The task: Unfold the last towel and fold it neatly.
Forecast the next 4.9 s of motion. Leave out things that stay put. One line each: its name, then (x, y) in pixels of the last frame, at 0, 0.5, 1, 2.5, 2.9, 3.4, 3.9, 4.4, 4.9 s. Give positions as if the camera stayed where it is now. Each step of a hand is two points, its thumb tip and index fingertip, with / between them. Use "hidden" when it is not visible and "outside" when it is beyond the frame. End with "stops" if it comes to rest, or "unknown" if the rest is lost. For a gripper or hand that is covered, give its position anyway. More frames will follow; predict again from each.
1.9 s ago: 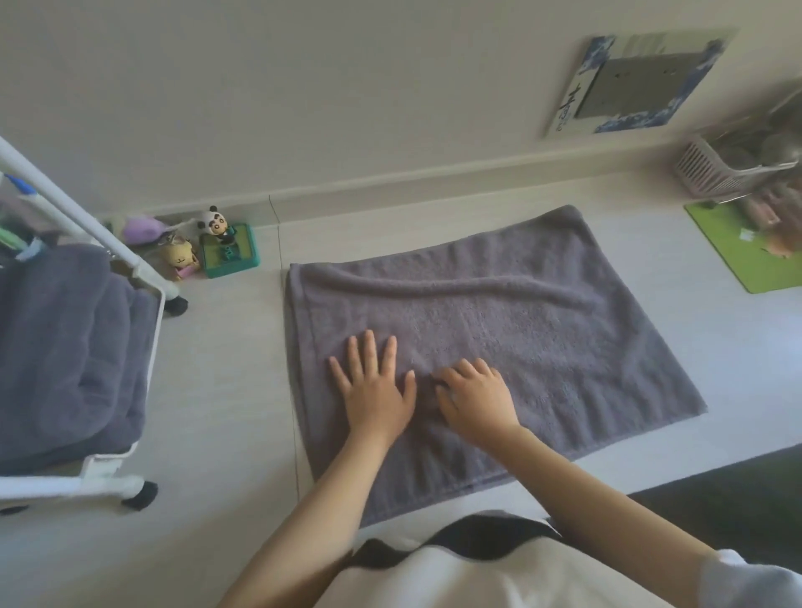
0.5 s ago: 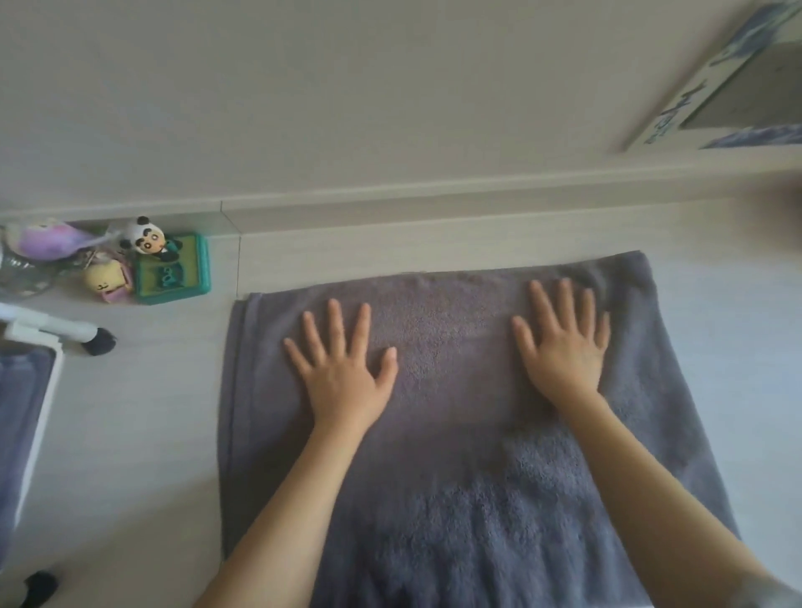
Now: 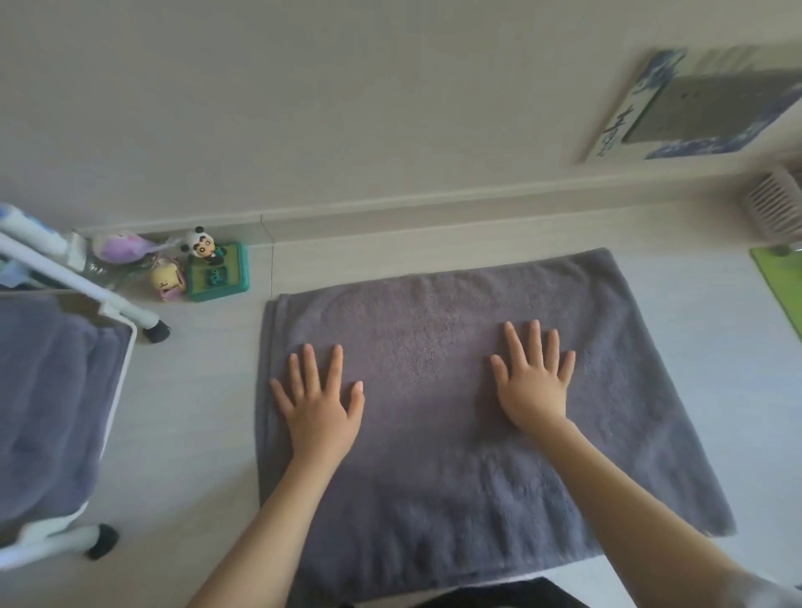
gray-purple towel: (470, 414) (478, 419) (487, 434) (571, 417) (580, 423) (579, 436) (577, 454) (557, 415) (552, 399)
left hand: (357, 387)/(335, 357) (296, 430)/(262, 435) (329, 410)/(303, 400) (497, 469)/(500, 418) (490, 531)/(493, 491) (490, 509)/(486, 507) (529, 408)/(525, 411) (541, 363)/(520, 341) (534, 324)/(513, 305)
right hand: (497, 354)/(510, 323) (406, 458)/(399, 438) (448, 479)/(436, 462) (595, 493)/(606, 458) (585, 558)/(589, 527) (593, 552)/(603, 547) (648, 455)/(652, 451) (611, 395)/(620, 366) (617, 353)/(640, 353)

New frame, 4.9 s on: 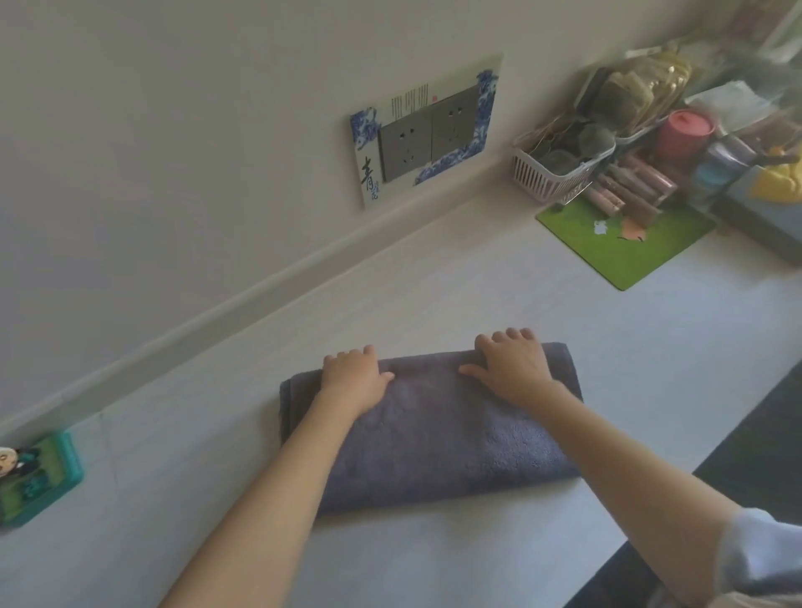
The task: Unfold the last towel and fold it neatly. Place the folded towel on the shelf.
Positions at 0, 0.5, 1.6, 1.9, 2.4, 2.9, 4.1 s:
gray-purple towel: (432, 426) (435, 426) (488, 432) (518, 415) (537, 408) (521, 410) outside
left hand: (387, 367)/(367, 356) (361, 415)/(338, 390) (453, 380)/(402, 354) (559, 371)/(518, 354) (565, 374)/(562, 355) (530, 393)/(501, 355) outside
right hand: (463, 359)/(484, 347) (484, 384)/(501, 348) (534, 397)/(517, 379) (607, 389)/(571, 382) (575, 392)/(574, 396) (566, 401)/(566, 386) outside/(111, 565)

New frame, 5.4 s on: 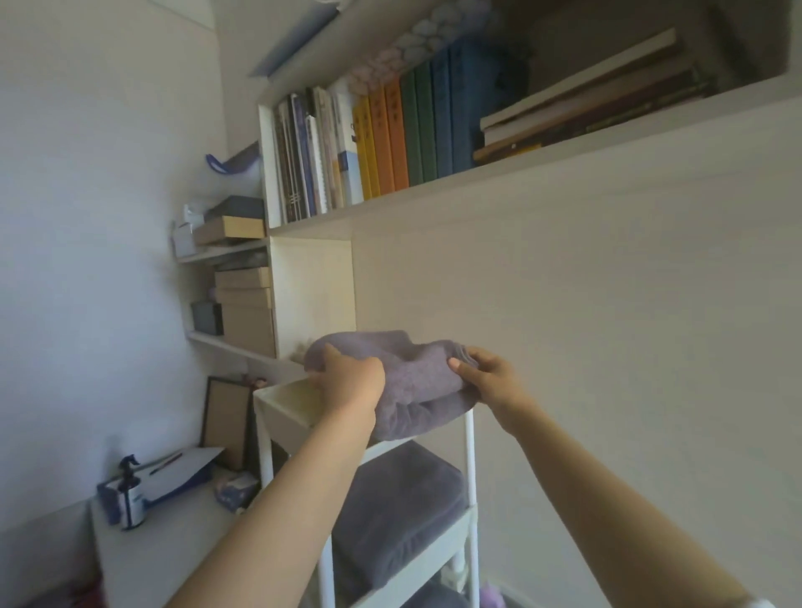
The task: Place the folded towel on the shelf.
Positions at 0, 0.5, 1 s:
gray-purple towel: (395, 380) (378, 391) (378, 388)
right hand: (447, 362)/(444, 353) (446, 366)/(430, 353) (483, 375)/(472, 378)

